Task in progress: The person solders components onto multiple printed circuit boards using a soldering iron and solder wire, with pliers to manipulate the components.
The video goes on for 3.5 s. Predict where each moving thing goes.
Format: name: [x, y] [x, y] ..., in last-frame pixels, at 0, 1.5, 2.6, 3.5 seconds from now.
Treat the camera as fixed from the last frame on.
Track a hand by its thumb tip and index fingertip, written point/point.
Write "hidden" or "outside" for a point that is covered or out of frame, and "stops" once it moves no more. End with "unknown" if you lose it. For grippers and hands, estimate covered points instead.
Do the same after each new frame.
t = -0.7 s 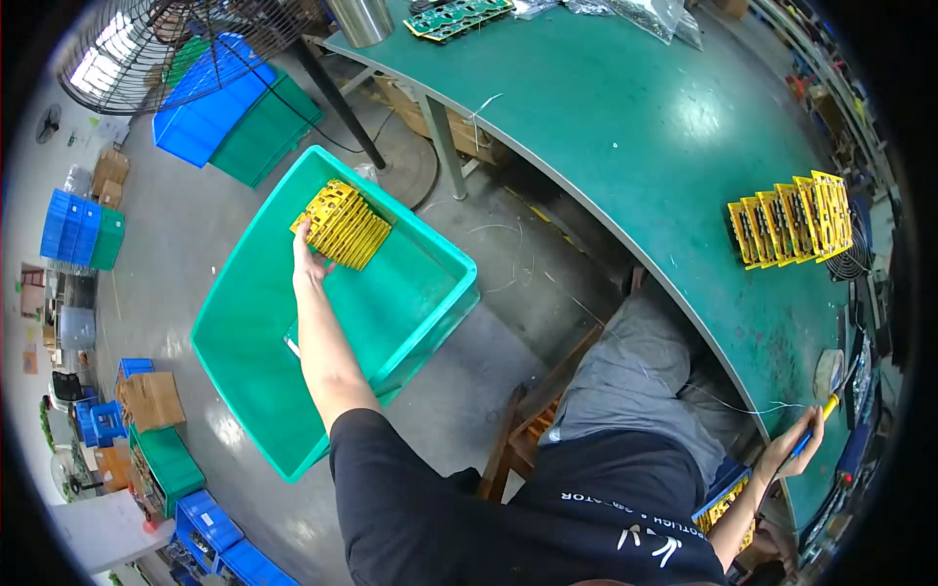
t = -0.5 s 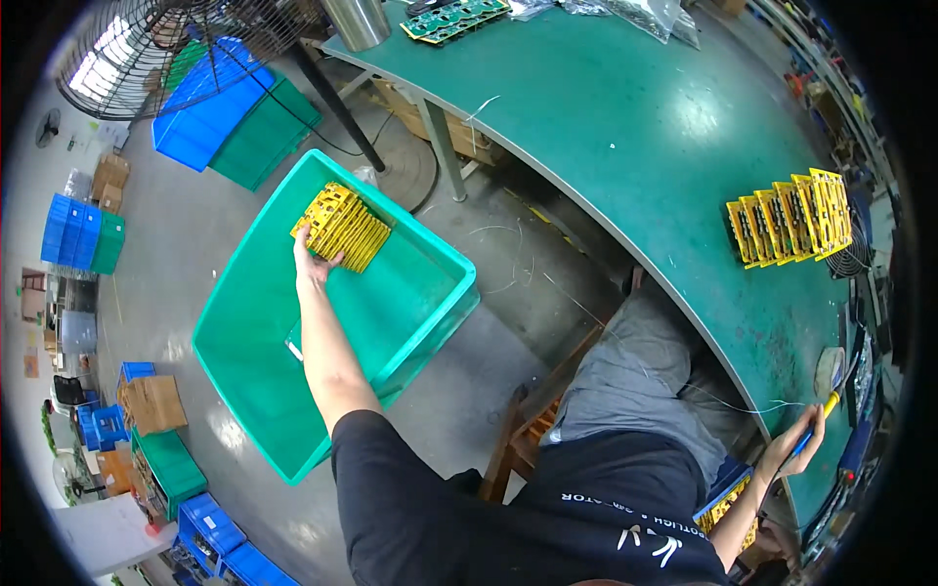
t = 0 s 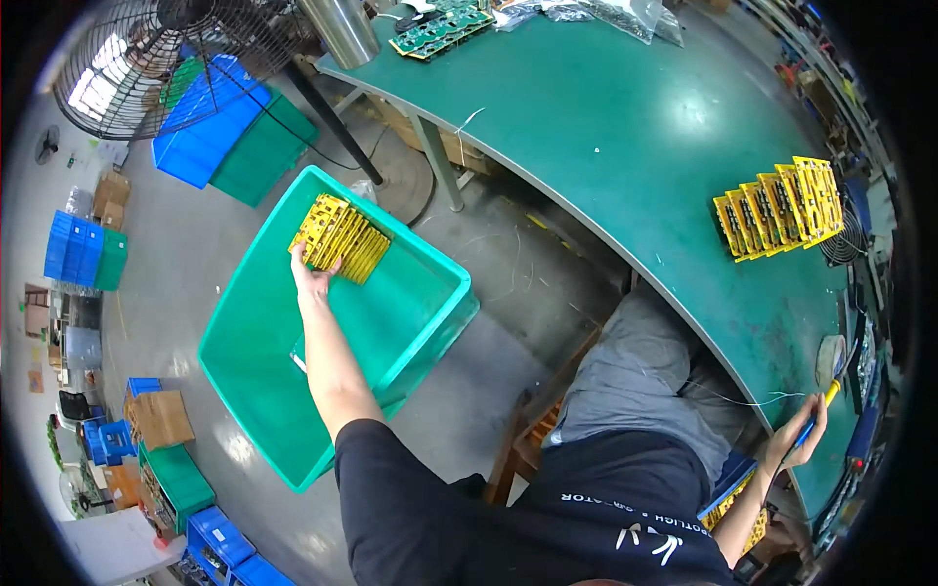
stack of yellow circuit boards: [328, 231] [707, 114] [721, 132] [721, 132]
blue and yellow soldering iron: [830, 394] [813, 408] [829, 398] [837, 398]
left hand: [300, 239]/[304, 237] [686, 60]/[635, 88] [323, 264]/[311, 279] [349, 251]/[346, 257]
right hand: [810, 403]/[821, 397] [793, 408]/[805, 408] [809, 404]/[820, 399] [818, 407]/[829, 402]

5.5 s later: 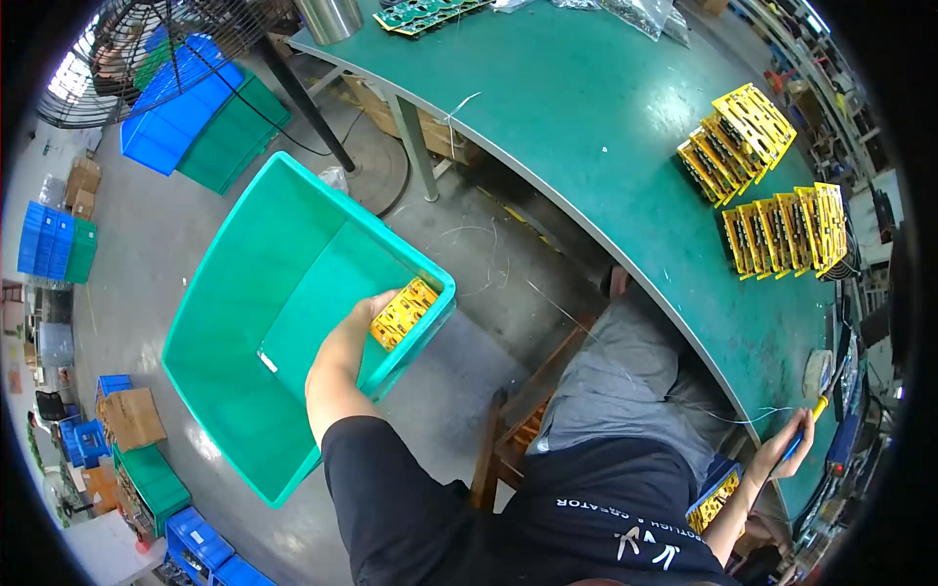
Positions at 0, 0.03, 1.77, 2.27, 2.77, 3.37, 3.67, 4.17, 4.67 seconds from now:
stack of yellow circuit boards: [403, 312] [402, 312] [351, 233] [541, 67] [583, 44] [554, 45] [696, 63] stops
blue and yellow soldering iron: [819, 407] [819, 407] [799, 416] [791, 426] [790, 426] [789, 421] [790, 414] [795, 413] [787, 427]
left hand: [416, 295]/[428, 311] [416, 294]/[429, 310] [345, 249]/[347, 212] [502, 41]/[533, 76] [575, 35]/[585, 70] [532, 36]/[529, 42] [589, 4]/[563, 10] [758, 437]/[766, 420] [762, 432]/[754, 433]
right hand: [798, 416]/[809, 411] [798, 417]/[809, 411] [778, 419]/[790, 419] [772, 426]/[785, 432] [770, 425]/[785, 431] [771, 423]/[782, 431] [769, 424]/[783, 429] [767, 427]/[786, 437] [767, 446]/[779, 448]

